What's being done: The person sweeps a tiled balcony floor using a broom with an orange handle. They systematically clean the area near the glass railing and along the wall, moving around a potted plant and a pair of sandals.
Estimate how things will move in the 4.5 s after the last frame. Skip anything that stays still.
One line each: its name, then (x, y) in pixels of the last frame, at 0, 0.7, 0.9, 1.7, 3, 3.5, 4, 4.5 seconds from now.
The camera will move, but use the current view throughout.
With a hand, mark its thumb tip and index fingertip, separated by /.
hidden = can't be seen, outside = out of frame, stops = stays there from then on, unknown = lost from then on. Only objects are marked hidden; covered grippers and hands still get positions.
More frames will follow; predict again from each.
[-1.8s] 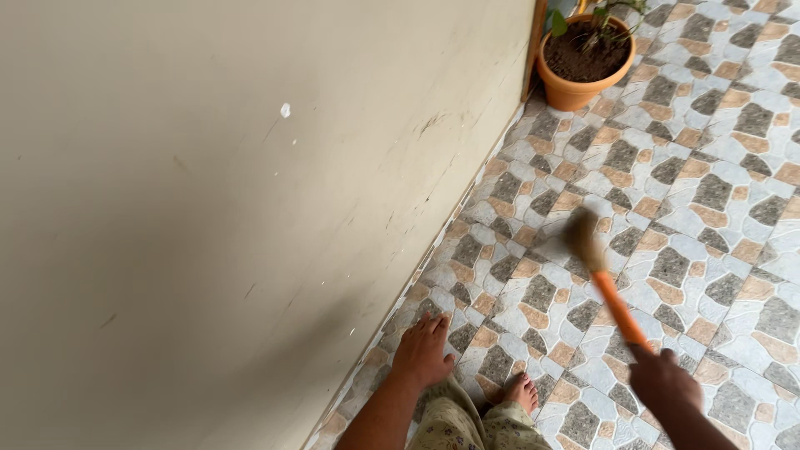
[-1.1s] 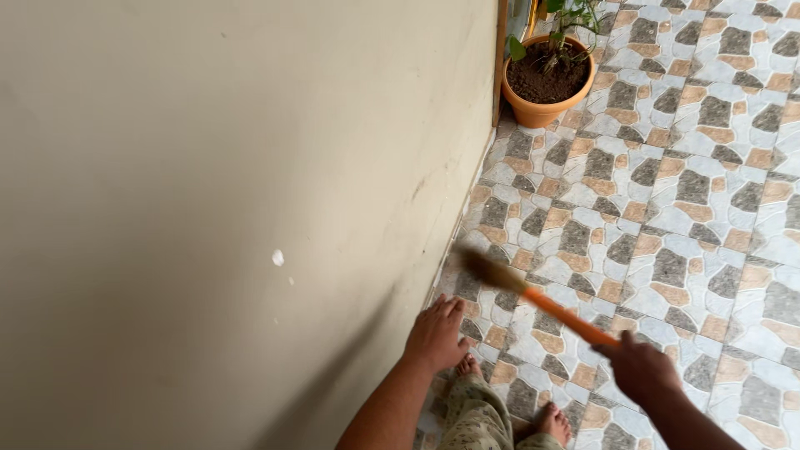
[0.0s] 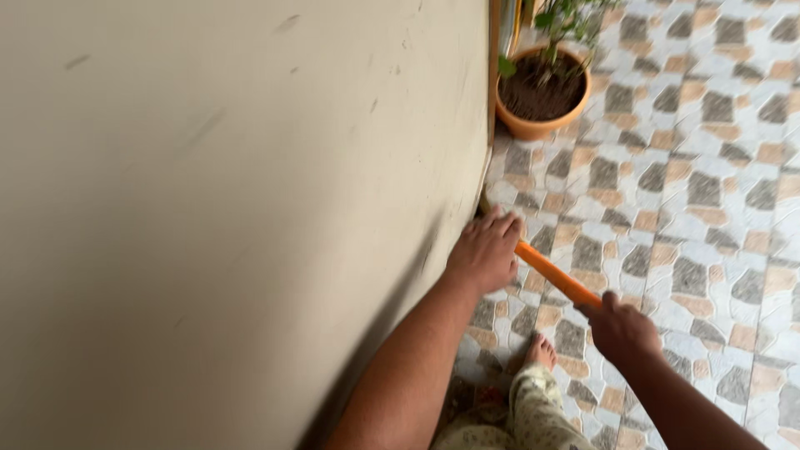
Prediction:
broom with orange handle: (534, 257) (546, 159) (557, 158) (545, 161) (617, 255) (659, 242) (706, 340) (651, 421)
left hand: (513, 263)/(515, 219) (527, 215)/(521, 177) (523, 216)/(515, 178) (532, 234)/(518, 198) (541, 270)/(539, 234) (525, 292)/(526, 254) (520, 314)/(526, 275) (527, 329)/(536, 292)
right hand: (597, 321)/(579, 301) (576, 201)/(573, 189) (583, 193)/(579, 181) (572, 211)/(572, 208) (693, 360)/(672, 331) (697, 355)/(685, 322) outside/(749, 448) (607, 420)/(607, 431)

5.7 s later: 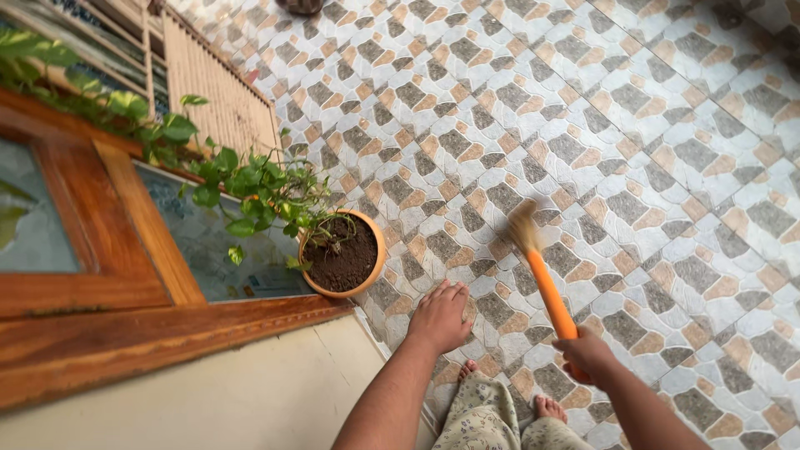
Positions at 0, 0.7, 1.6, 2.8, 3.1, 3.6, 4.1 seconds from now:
broom with orange handle: (539, 267) (597, 278) (602, 272) (690, 321) (736, 348) (651, 259) (686, 255)
left hand: (466, 323)/(463, 288) (475, 285)/(480, 259) (507, 281)/(521, 245) (527, 276)/(551, 249) (519, 264)/(542, 237) (512, 251)/(532, 223) (526, 218)/(543, 189)
right hand: (556, 344)/(567, 341) (578, 332)/(591, 331) (575, 340)/(593, 339) (652, 419)/(683, 417) (693, 407)/(709, 408) (643, 358)/(667, 345) (648, 317)/(672, 306)

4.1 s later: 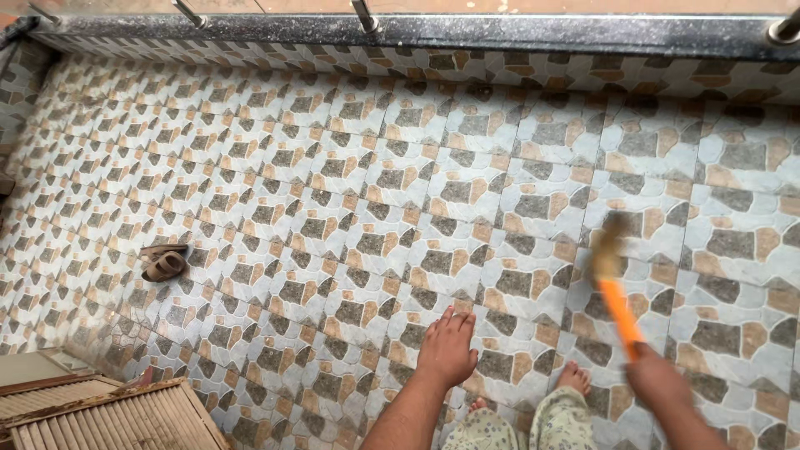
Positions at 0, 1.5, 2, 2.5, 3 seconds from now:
broom with orange handle: (611, 291) (687, 295) (521, 282) (665, 274) (475, 207)
left hand: (475, 350)/(471, 314) (499, 331)/(493, 296) (488, 325)/(484, 290) (435, 306)/(428, 276) (450, 249)/(439, 226)
right hand: (632, 366)/(638, 341) (697, 373)/(718, 351) (609, 363)/(602, 336) (647, 323)/(675, 329) (561, 258)/(562, 234)

